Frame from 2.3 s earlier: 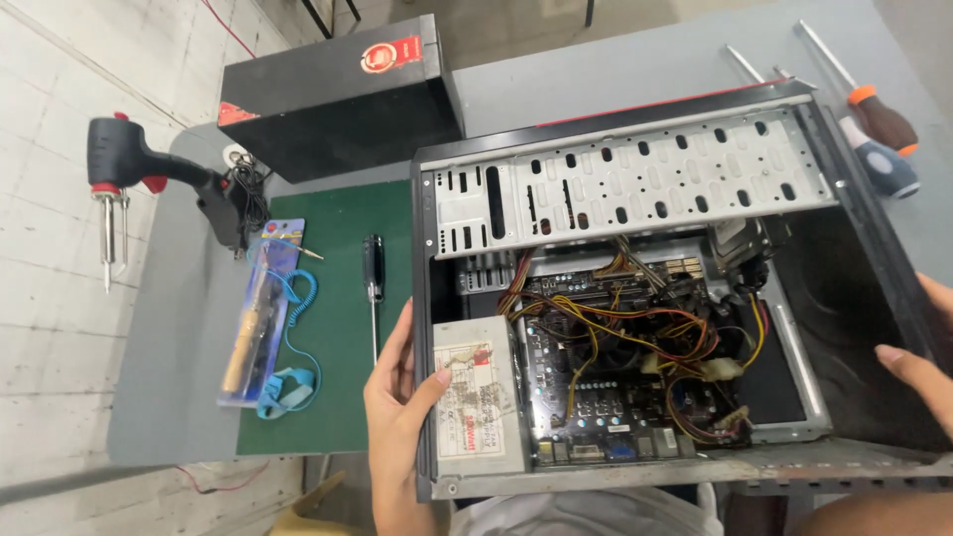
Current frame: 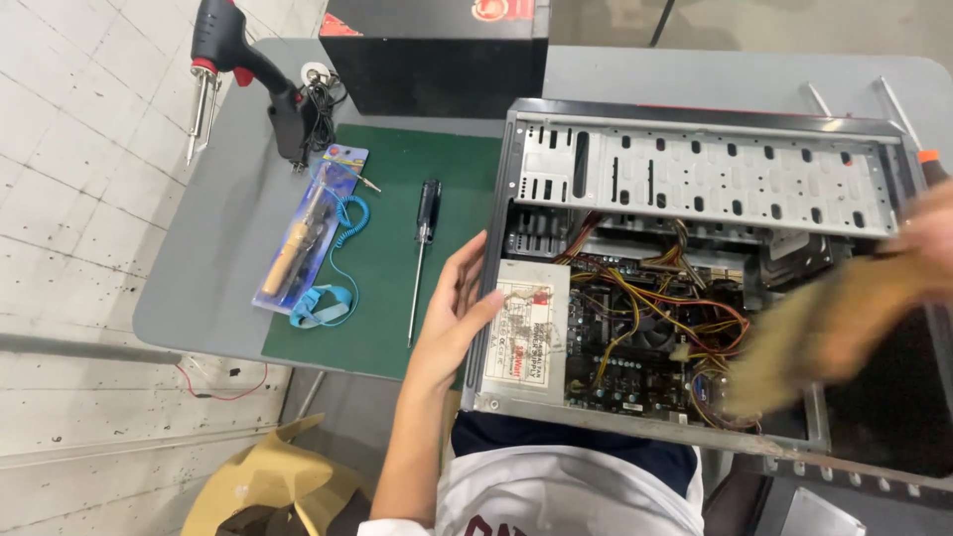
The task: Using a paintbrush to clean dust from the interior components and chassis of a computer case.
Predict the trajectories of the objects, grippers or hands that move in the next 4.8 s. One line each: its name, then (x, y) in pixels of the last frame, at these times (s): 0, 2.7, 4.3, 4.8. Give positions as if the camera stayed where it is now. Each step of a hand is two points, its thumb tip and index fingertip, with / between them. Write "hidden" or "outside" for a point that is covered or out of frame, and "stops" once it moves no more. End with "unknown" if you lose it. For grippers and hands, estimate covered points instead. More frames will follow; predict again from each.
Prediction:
paintbrush with red-tipped wooden handle: (849, 313) (686, 137) (658, 105) (758, 108)
right hand: (874, 227)/(861, 227) (686, 133)/(687, 124) (653, 93)/(647, 106) (752, 70)/(736, 104)

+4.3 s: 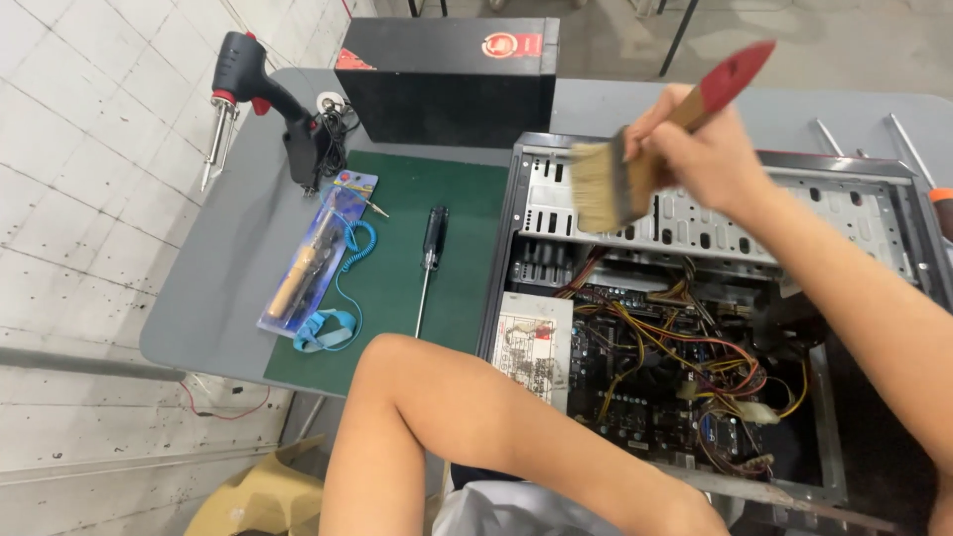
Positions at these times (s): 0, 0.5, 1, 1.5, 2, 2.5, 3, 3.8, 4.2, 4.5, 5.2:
paintbrush with red-tipped wooden handle: (660, 146) (760, 151) (909, 162) (839, 178) (939, 153) (934, 151) (894, 171) (867, 153) (806, 207) (873, 183) (710, 217)
right hand: (655, 135)/(650, 146) (754, 114)/(738, 147) (900, 131)/(899, 141) (782, 178)/(830, 134) (886, 144)/(929, 109) (900, 160)/(914, 134) (905, 170)/(875, 150) (871, 185)/(857, 168) (767, 199)/(776, 193) (854, 161)/(861, 153) (697, 223)/(693, 232)

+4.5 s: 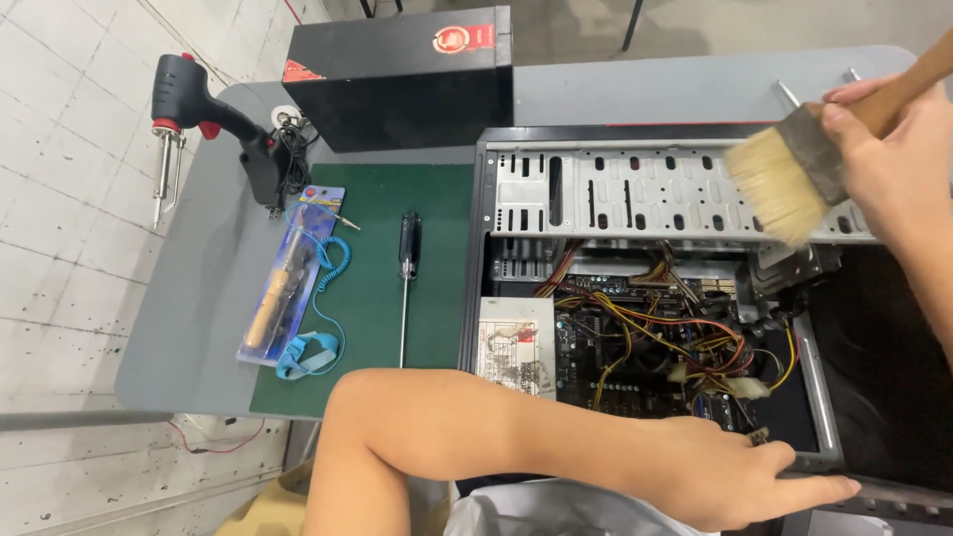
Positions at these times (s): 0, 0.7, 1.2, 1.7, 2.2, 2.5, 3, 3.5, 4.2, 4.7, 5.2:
paintbrush with red-tipped wooden handle: (849, 131) (690, 184) (520, 182) (739, 153) (947, 100) (936, 91) outside (941, 299) (862, 510) (859, 320) (855, 125)
left hand: (755, 502)/(851, 486) (753, 508)/(833, 481) (732, 480)/(771, 447) (752, 509)/(820, 479) (737, 489)/(820, 484) (751, 507)/(820, 478) (721, 489)/(800, 474) (709, 491)/(783, 465) (701, 422)/(681, 393) (689, 466)/(674, 445) (677, 457)/(662, 444)
right hand: (828, 111)/(835, 102) (678, 192)/(675, 202) (516, 184)/(521, 199) (735, 164)/(731, 181) outside/(948, 72) (918, 97)/(893, 101) (897, 184)/(905, 240) unknown

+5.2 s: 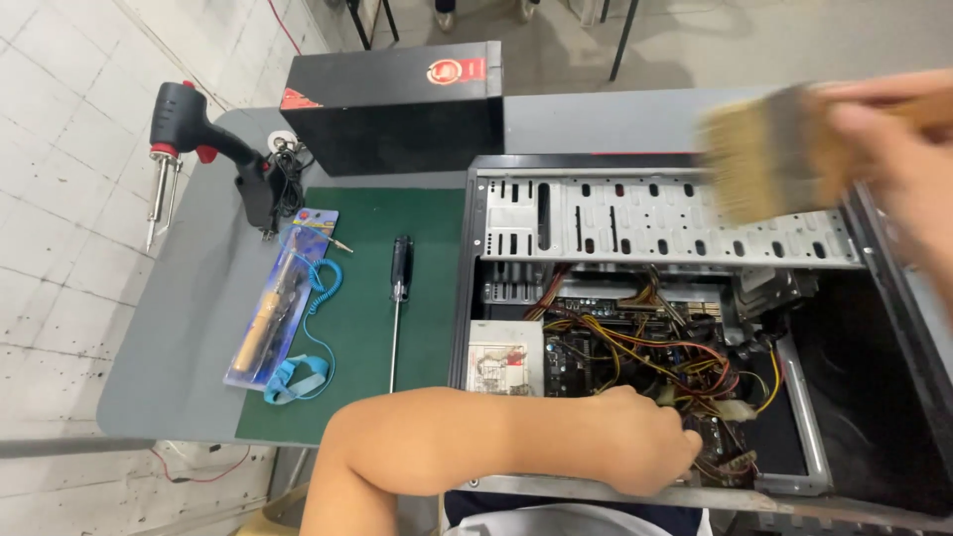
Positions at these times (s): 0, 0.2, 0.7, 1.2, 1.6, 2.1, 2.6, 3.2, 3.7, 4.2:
paintbrush with red-tipped wooden handle: (834, 146) (681, 170) (793, 106) (721, 190) (701, 212) (567, 161) (544, 212) (477, 347) (465, 401) (469, 206)
left hand: (680, 466)/(665, 455) (649, 450)/(659, 446) (669, 465)/(668, 452) (742, 298)/(697, 236) (650, 275)/(644, 193) (577, 175)/(582, 159) (548, 228)/(543, 221) (499, 362)/(491, 359) (462, 419)/(476, 416) (471, 216)/(470, 206)
right hand: (834, 108)/(835, 94) (651, 161)/(642, 161) (797, 137)/(827, 132) (674, 187)/(659, 200) (673, 215)/(647, 213) (676, 179)/(681, 139) (663, 191)/(674, 154) stops

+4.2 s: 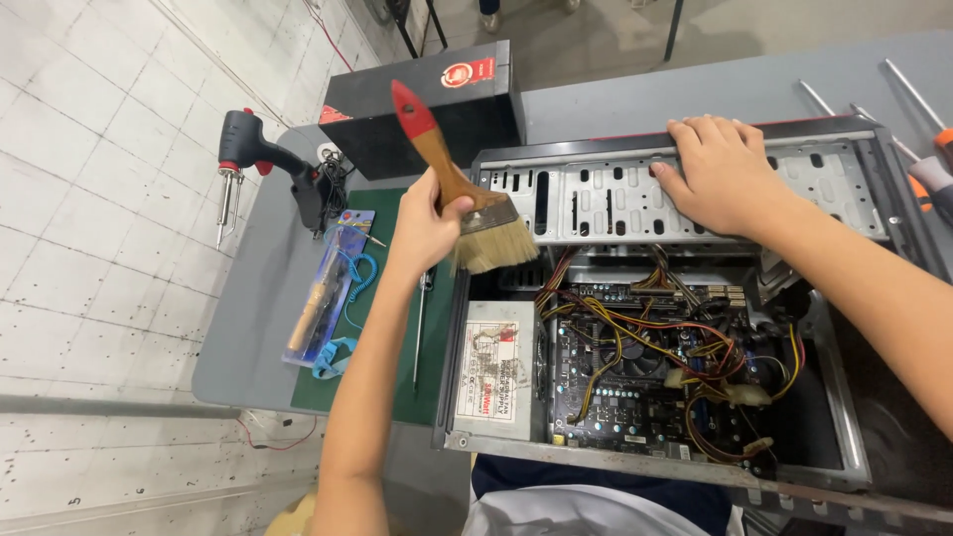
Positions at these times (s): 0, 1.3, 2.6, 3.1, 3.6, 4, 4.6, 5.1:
paintbrush with red-tipped wooden handle: (462, 191) (614, 181) (581, 195) (597, 177) (733, 124) (520, 141) (791, 148) (617, 129)
left hand: (464, 200)/(463, 191) (586, 165)/(598, 155) (480, 182)/(500, 146) (478, 173)/(498, 146) (476, 186)/(494, 151) (475, 174)/(492, 152) (480, 164)/(496, 150) (486, 162)/(502, 151)
right hand: (656, 165)/(672, 125) (608, 232)/(610, 138) (614, 183)/(595, 185) (626, 153)/(629, 128) (752, 61)/(742, 87) (515, 120)/(526, 142) (775, 114)/(805, 115) (598, 77)/(627, 118)

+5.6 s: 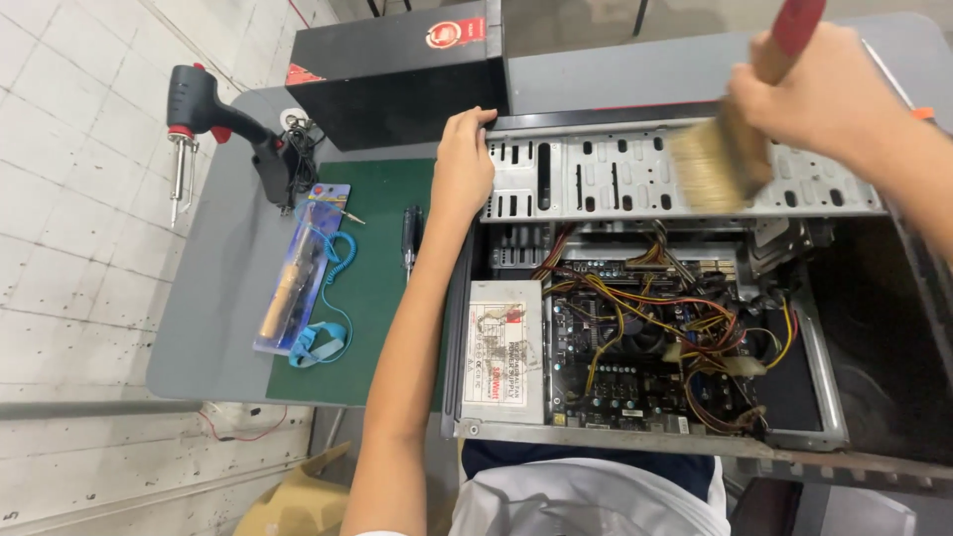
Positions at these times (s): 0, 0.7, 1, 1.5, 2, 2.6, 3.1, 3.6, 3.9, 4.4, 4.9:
paintbrush with red-tipped wooden handle: (744, 116) (650, 109) (626, 138) (835, 84) (561, 123) (856, 22) (574, 94) (658, 86) (924, 67) (569, 119) (795, 125)
right hand: (741, 75)/(774, 104) (617, 89)/(644, 120) (605, 99)/(638, 125) (823, 93)/(844, 99) (545, 77)/(562, 116) (847, 33)/(882, 42) (563, 106)/(579, 110) (653, 41)/(655, 57) (919, 7)/(929, 55) (538, 103)/(560, 130) (777, 89)/(797, 111)

